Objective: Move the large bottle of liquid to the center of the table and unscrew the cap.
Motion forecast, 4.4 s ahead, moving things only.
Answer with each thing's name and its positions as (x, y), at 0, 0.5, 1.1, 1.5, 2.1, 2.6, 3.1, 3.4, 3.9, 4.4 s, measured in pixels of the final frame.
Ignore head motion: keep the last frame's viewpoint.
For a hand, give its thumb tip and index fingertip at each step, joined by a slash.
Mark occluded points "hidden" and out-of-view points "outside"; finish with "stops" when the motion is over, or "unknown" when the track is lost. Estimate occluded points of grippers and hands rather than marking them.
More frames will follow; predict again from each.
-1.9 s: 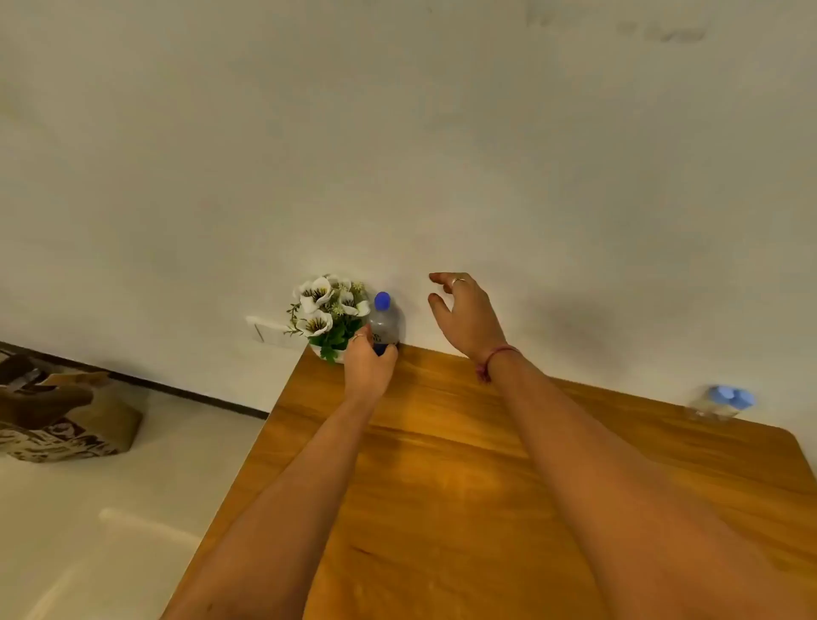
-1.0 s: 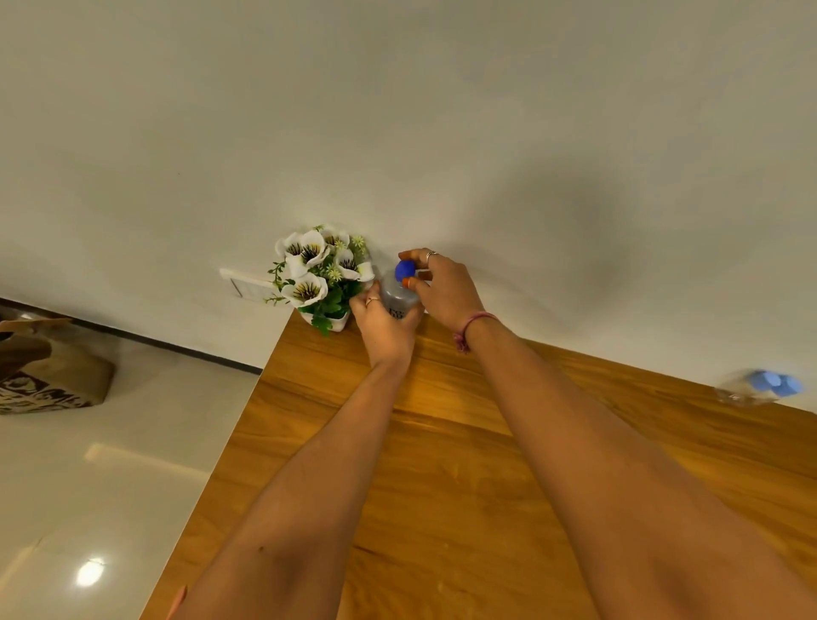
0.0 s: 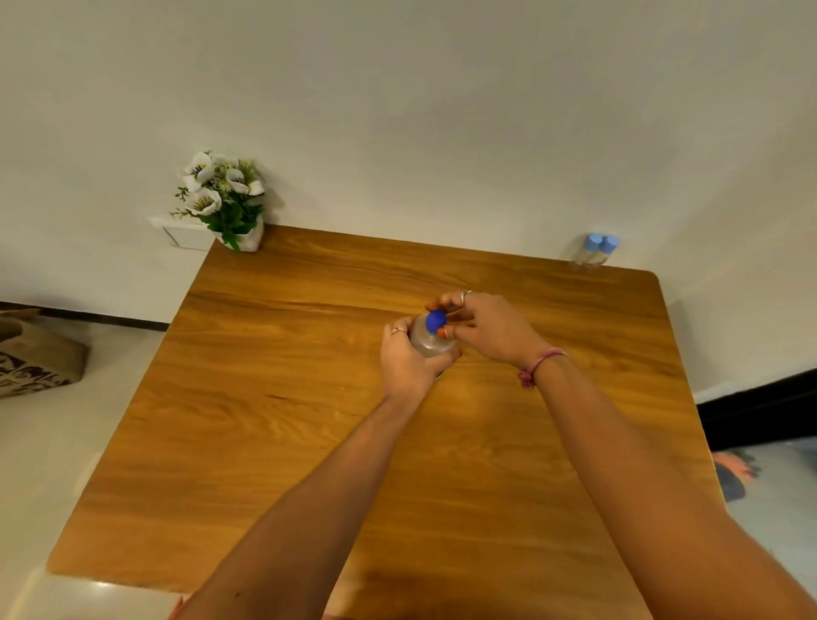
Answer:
large clear bottle: (430, 337) (455, 372) (451, 377) stops
dark blue cap: (435, 321) (460, 359) (462, 359) (458, 360) (457, 358) (455, 357) (457, 358) (455, 361) (508, 349) (481, 398)
left hand: (462, 347)/(418, 320) (487, 384)/(439, 352) (471, 395)/(447, 349) (468, 396)/(439, 352) (466, 399)/(438, 353) (464, 399)/(438, 351) (463, 397)/(437, 352) (463, 399)/(439, 353) (456, 420)/(430, 346) (417, 330)/(416, 308)
right hand: (440, 331)/(426, 309) (471, 370)/(454, 342) (468, 365)/(446, 342) (456, 362)/(452, 346) (449, 360)/(458, 349) (443, 360)/(466, 347) (444, 361)/(475, 354) (452, 367)/(447, 343) (492, 347)/(504, 343) (479, 408)/(491, 386)

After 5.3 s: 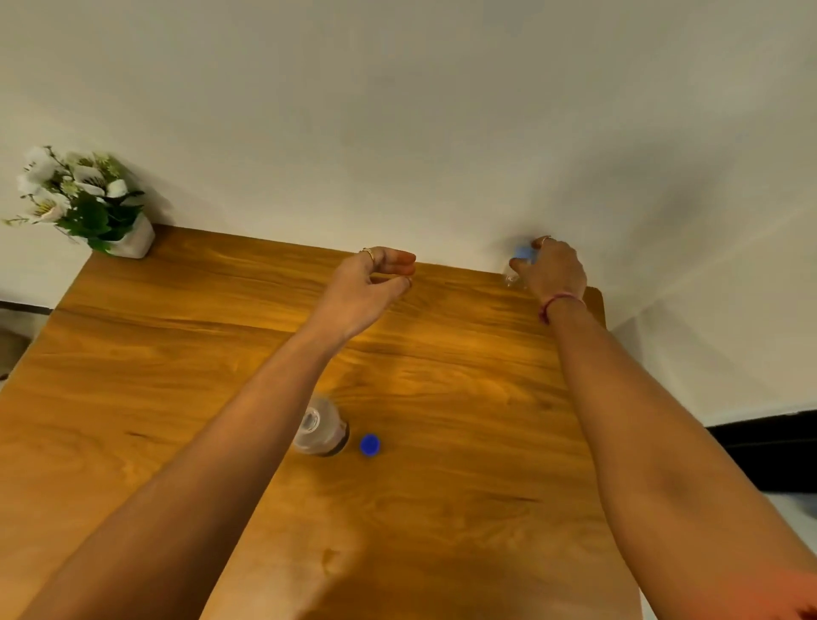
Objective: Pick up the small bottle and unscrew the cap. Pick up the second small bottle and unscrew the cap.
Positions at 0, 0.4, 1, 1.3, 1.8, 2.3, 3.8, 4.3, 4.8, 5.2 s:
small clear bottle: (512, 272) (442, 262) (237, 297) (115, 372) (19, 442) (9, 475) (268, 489) (277, 488) stops
light blue cap: (525, 254) (468, 241) (237, 255) (97, 337) outside outside (309, 501) stops
left hand: (406, 278)/(415, 256) (403, 282)/(401, 256) (235, 322)/(219, 265) (85, 419)/(97, 347) outside/(4, 417) outside (270, 500)/(267, 461) (267, 512)/(273, 452) (295, 325)/(296, 300) (389, 284)/(392, 266)
right hand: (515, 257)/(535, 245) (457, 241)/(470, 239) (214, 263)/(238, 240) outside/(7, 274) outside outside (299, 507)/(322, 472) (317, 521)/(335, 467) (460, 366)/(469, 344) (536, 267)/(551, 237)

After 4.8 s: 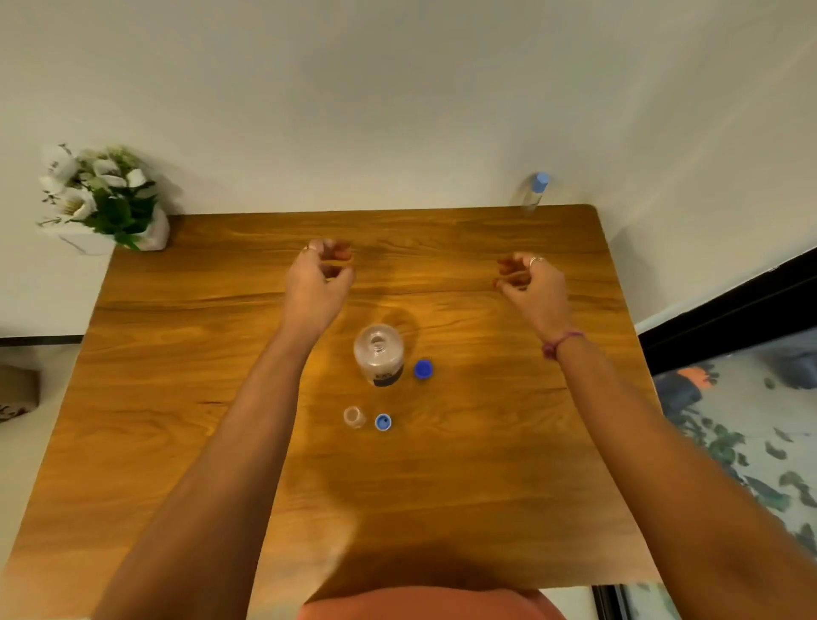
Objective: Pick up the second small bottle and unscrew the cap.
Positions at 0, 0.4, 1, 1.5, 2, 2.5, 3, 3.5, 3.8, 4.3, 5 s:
small clear bottle: (532, 199) (532, 199) (458, 203) (337, 230) (265, 296) (268, 342) (353, 343) (422, 388) (434, 424) (426, 419) (426, 422)
light blue cap: (540, 183) (540, 183) (484, 182) (348, 186) (231, 270) (242, 322) (355, 324) (487, 337) (470, 408) (459, 420) (455, 422)
left hand: (351, 263)/(346, 243) (427, 213)/(427, 197) (427, 217)/(411, 182) (339, 250)/(326, 214) (260, 321)/(237, 275) (266, 376)/(253, 324) (358, 375)/(344, 329) (443, 415)/(415, 381) (445, 444)/(428, 411) (431, 427)/(410, 400) (414, 456)/(375, 420)
right hand: (496, 280)/(500, 260) (542, 186)/(551, 157) (479, 182)/(480, 174) (343, 192)/(322, 169) (196, 297)/(166, 211) (206, 348)/(212, 286) (323, 352)/(332, 293) (467, 351)/(480, 315) (460, 422)/(464, 394) (456, 424)/(460, 392) (477, 402)/(461, 373)

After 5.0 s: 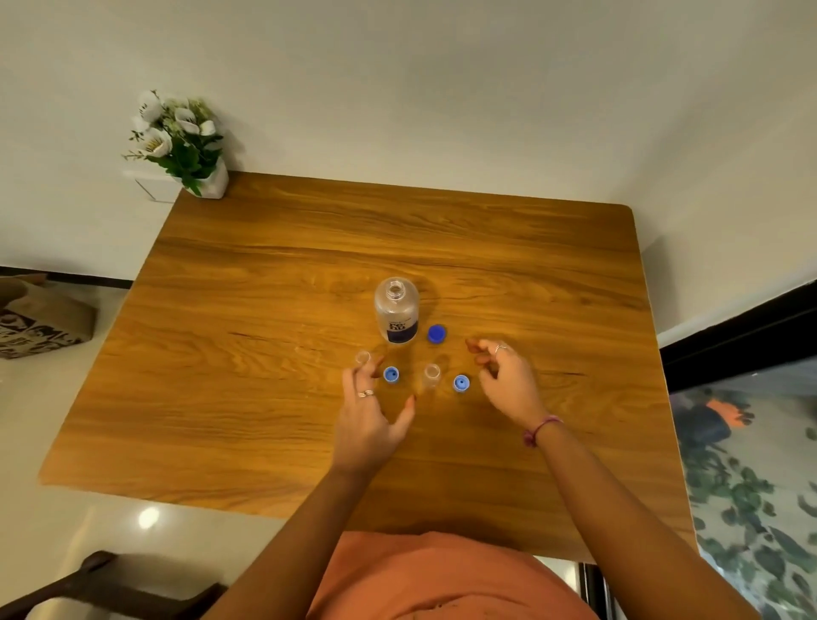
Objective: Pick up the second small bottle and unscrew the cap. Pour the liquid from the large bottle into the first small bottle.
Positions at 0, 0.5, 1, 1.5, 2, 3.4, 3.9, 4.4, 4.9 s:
large clear bottle: (397, 311) (399, 310) (395, 280) (379, 121) outside outside outside outside outside
small clear bottle: (365, 362) (367, 363) (346, 301) (309, 139) outside outside outside outside outside
left hand: (415, 400)/(383, 361) (376, 377)/(356, 342) (357, 312)/(344, 287) (326, 158)/(295, 119) outside outside outside outside outside
right hand: (482, 367)/(471, 339) (382, 336)/(418, 281) (371, 295)/(412, 258) (346, 156)/(397, 82) (339, 1)/outside outside outside outside outside

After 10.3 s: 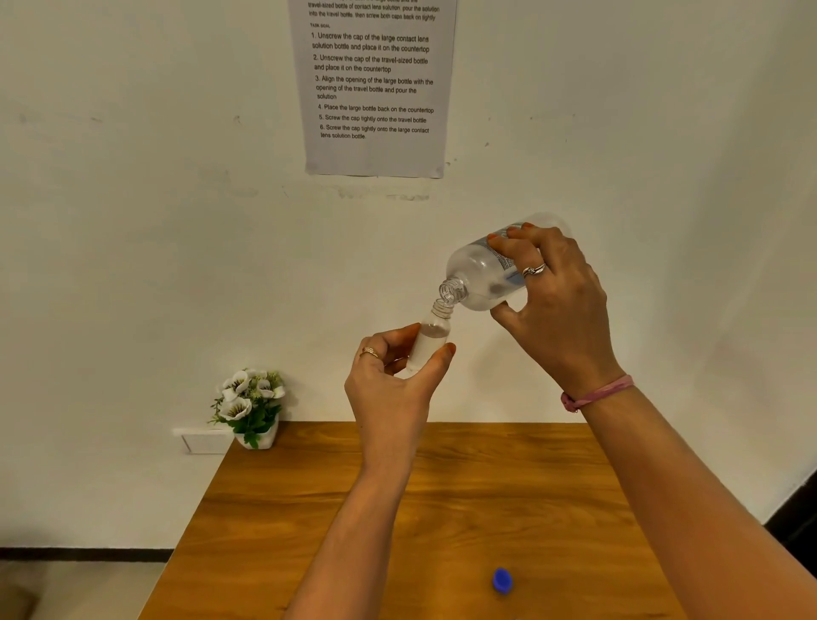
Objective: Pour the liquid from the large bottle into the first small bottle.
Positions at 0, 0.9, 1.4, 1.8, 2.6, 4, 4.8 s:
large clear bottle: (492, 268) (485, 272) (484, 271) (486, 272) (486, 279) (530, 466) (535, 487)
small clear bottle: (430, 339) (426, 342) (428, 343) (428, 343) (428, 342) (429, 606) outside
left hand: (450, 340)/(419, 323) (448, 344)/(416, 328) (449, 344)/(417, 329) (450, 345)/(415, 330) (449, 346)/(416, 333) (441, 619)/(419, 594) outside/(414, 569)
right hand: (490, 297)/(499, 236) (486, 300)/(493, 239) (484, 299)/(495, 237) (486, 301)/(494, 239) (485, 308)/(494, 245) (513, 490)/(539, 437) (521, 510)/(543, 459)

